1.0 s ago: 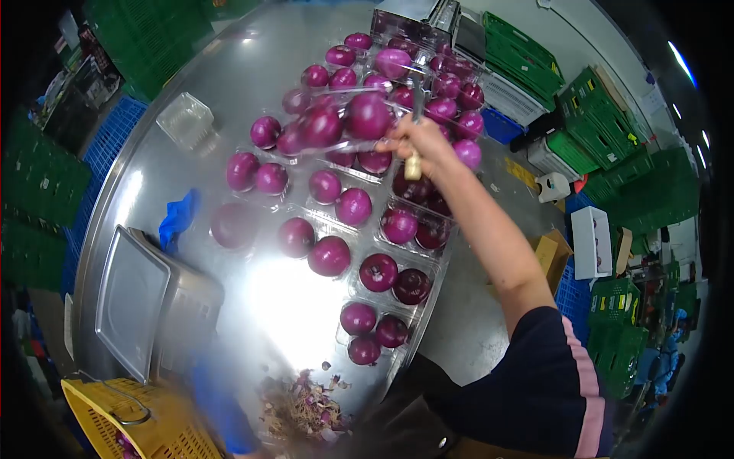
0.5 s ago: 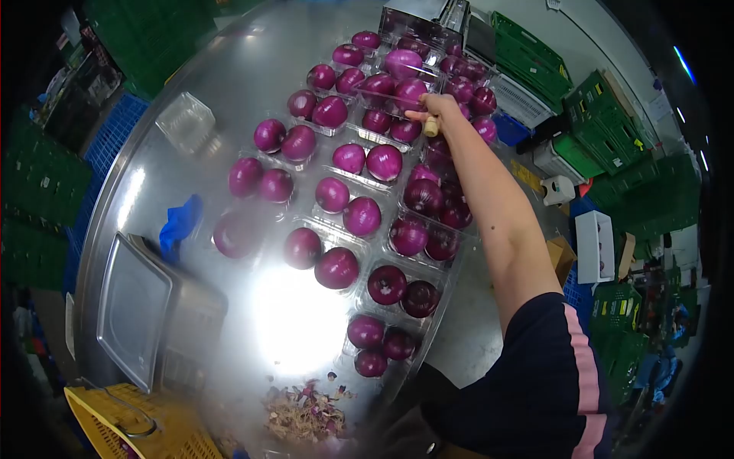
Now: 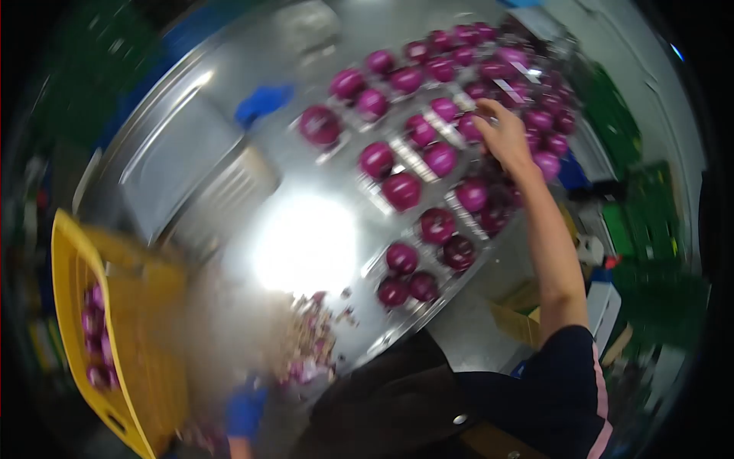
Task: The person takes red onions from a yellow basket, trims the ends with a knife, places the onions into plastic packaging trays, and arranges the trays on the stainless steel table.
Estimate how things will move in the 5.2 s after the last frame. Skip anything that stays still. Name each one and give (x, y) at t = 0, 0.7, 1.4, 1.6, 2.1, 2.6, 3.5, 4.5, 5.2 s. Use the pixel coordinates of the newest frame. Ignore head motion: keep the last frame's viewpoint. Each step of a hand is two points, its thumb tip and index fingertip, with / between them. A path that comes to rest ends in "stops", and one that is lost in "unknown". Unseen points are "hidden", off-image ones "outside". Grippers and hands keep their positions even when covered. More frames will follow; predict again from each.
knife with wooden handle: (454, 175) (237, 359) (310, 266) (318, 267) (272, 325) (277, 330) (293, 395) (278, 426) (373, 316)
large red onion: hidden hidden (108, 318) (108, 318) (133, 281) (78, 312) (251, 442) (272, 422) (276, 343)
left hand: (264, 391)/(253, 376) (247, 385)/(234, 388) (170, 437)/(145, 429) (113, 395)/(97, 384) (133, 281)/(126, 273) (77, 318)/(79, 293) outside/(243, 400) (244, 417)/(283, 403) (308, 366)/(243, 310)
right hand: (475, 120)/(478, 106) (261, 375)/(246, 362) (309, 285)/(312, 280) (325, 291)/(326, 273) (276, 337)/(272, 321) (285, 347)/(285, 334) (306, 408)/(322, 395) (293, 429)/(307, 412) (354, 319)/(363, 305)

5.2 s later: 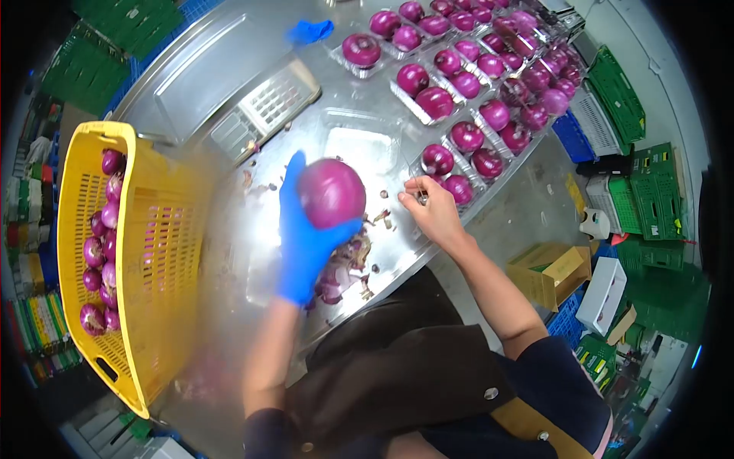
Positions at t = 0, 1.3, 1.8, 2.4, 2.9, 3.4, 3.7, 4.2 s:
knife with wooden handle: (420, 197) (362, 121) (428, 123) (515, 23) outside (504, 6) (512, 9) outside
large red onion: (330, 194) (240, 185) (387, 98) outside outside outside outside outside
clear plastic tray: (358, 147) (358, 147) (356, 150) (455, 8) outside outside outside hidden
left hand: (362, 225)/(298, 159) (279, 214)/(207, 153) (397, 143)/(370, 66) (507, 21)/outside (447, 38)/(424, 21) (437, 48)/(416, 36) (398, 90)/(390, 71) (366, 168)/(338, 128)
right hand: (401, 197)/(409, 188) (366, 154)/(375, 157) (419, 150)/(419, 109) (506, 20)/(498, 13) outside outside outside outside

